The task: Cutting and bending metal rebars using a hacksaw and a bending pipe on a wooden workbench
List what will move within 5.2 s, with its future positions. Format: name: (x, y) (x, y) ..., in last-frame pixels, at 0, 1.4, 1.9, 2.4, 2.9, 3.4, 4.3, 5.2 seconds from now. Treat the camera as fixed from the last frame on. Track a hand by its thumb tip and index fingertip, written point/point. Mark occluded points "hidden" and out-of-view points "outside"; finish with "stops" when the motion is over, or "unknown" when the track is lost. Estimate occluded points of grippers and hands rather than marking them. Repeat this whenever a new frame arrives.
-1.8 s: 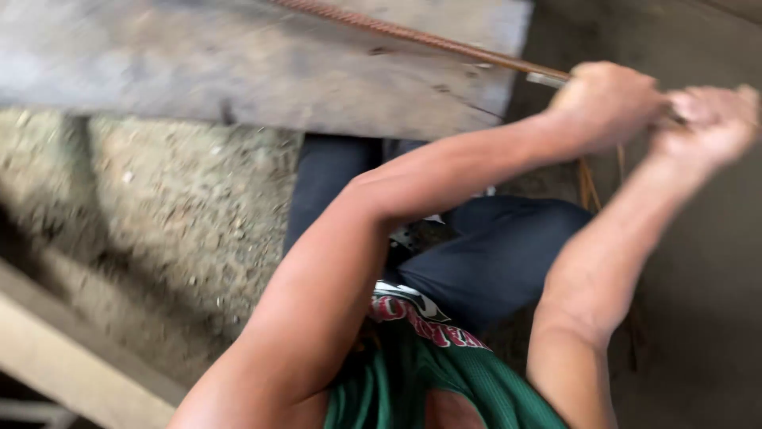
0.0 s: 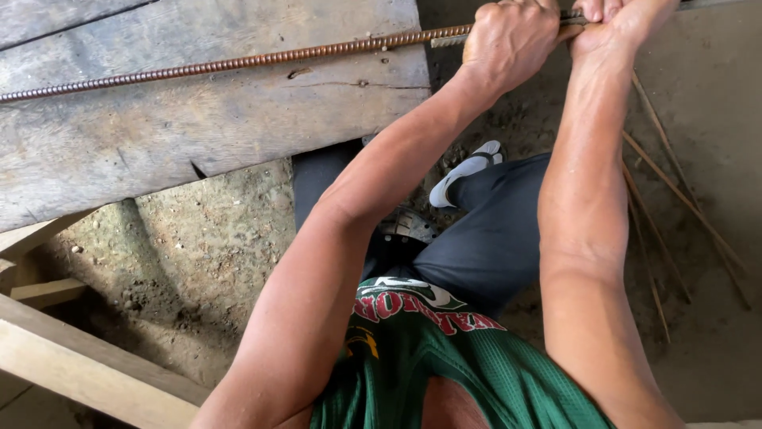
long rusty ribbed rebar: (357, 46) (399, 41) (322, 59) (362, 37) (371, 43) (376, 42) (379, 59) (343, 53)
short grey rebar piece: (571, 19) (558, 31) (560, 26) (562, 21) (614, 21) (633, 18) (639, 31) (620, 26)
left hand: (571, 33)/(532, 25) (403, 55)/outside (424, 50)/(394, 51) (491, 56)/(504, 7) (560, 35)/(519, 30) (567, 37)/(526, 33) (543, 29)/(540, 40) (451, 77)/(448, 25)

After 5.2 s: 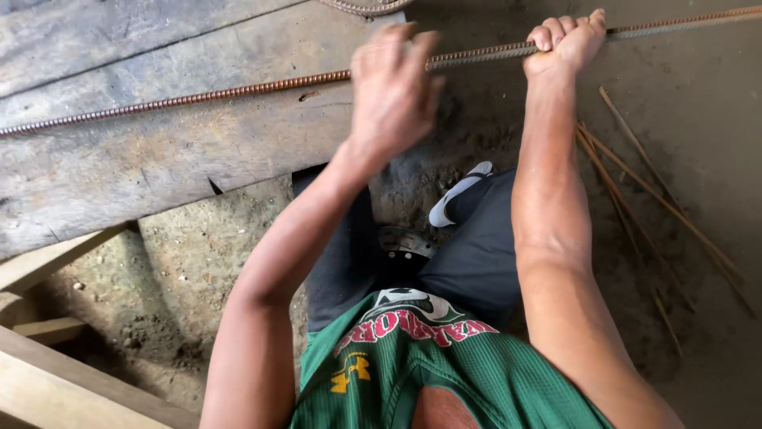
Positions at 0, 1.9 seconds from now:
short grey rebar piece: (583, 38) (553, 83)
left hand: (438, 81)/(432, 34) (429, 60)/(403, 64)
right hand: (600, 10)/(579, 39) (612, 78)/(599, 75)

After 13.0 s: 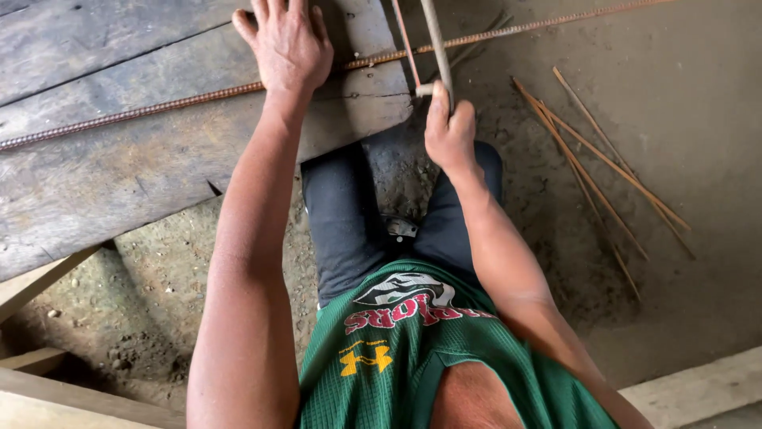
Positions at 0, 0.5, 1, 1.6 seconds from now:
hacksaw with bent rebar frame: (423, 42) (427, 70) (439, 119) outside
right hand: (439, 104)/(447, 112) (458, 153)/(439, 135) (460, 224)/(469, 233) (426, 71)/(423, 101)

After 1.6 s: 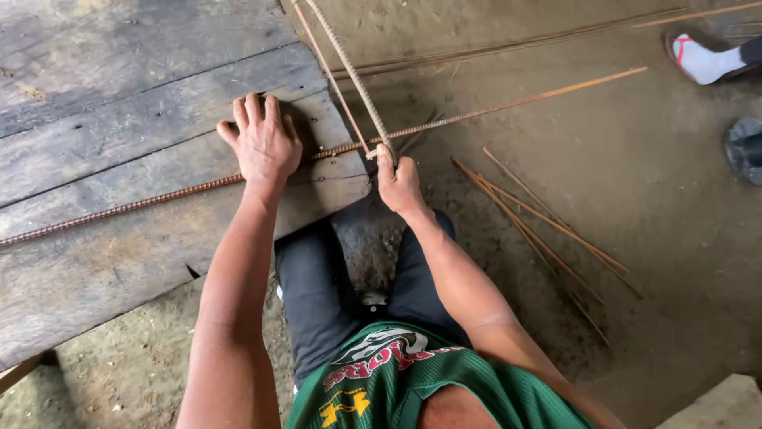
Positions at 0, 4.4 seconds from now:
hacksaw with bent rebar frame: (343, 77) (378, 152)
right hand: (382, 154)/(383, 178) (412, 216)/(413, 223)

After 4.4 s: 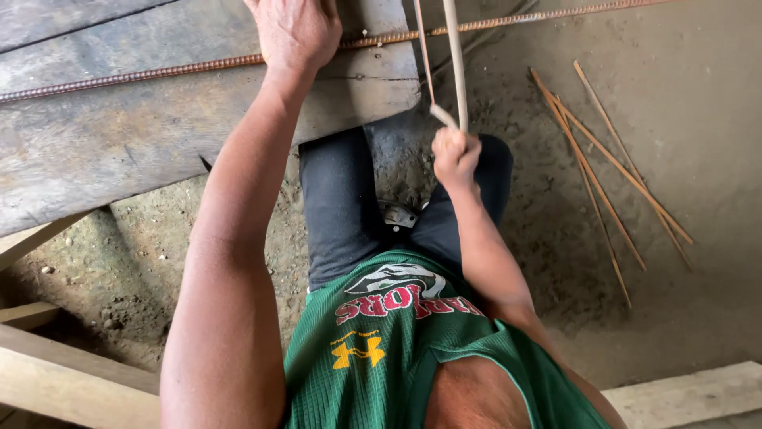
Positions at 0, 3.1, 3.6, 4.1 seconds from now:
hacksaw with bent rebar frame: (441, 50) (446, 41) (461, 47) (453, 4)
right hand: (463, 141)/(461, 148) (461, 118)/(463, 127) (486, 134)/(467, 121) (471, 85)/(470, 92)

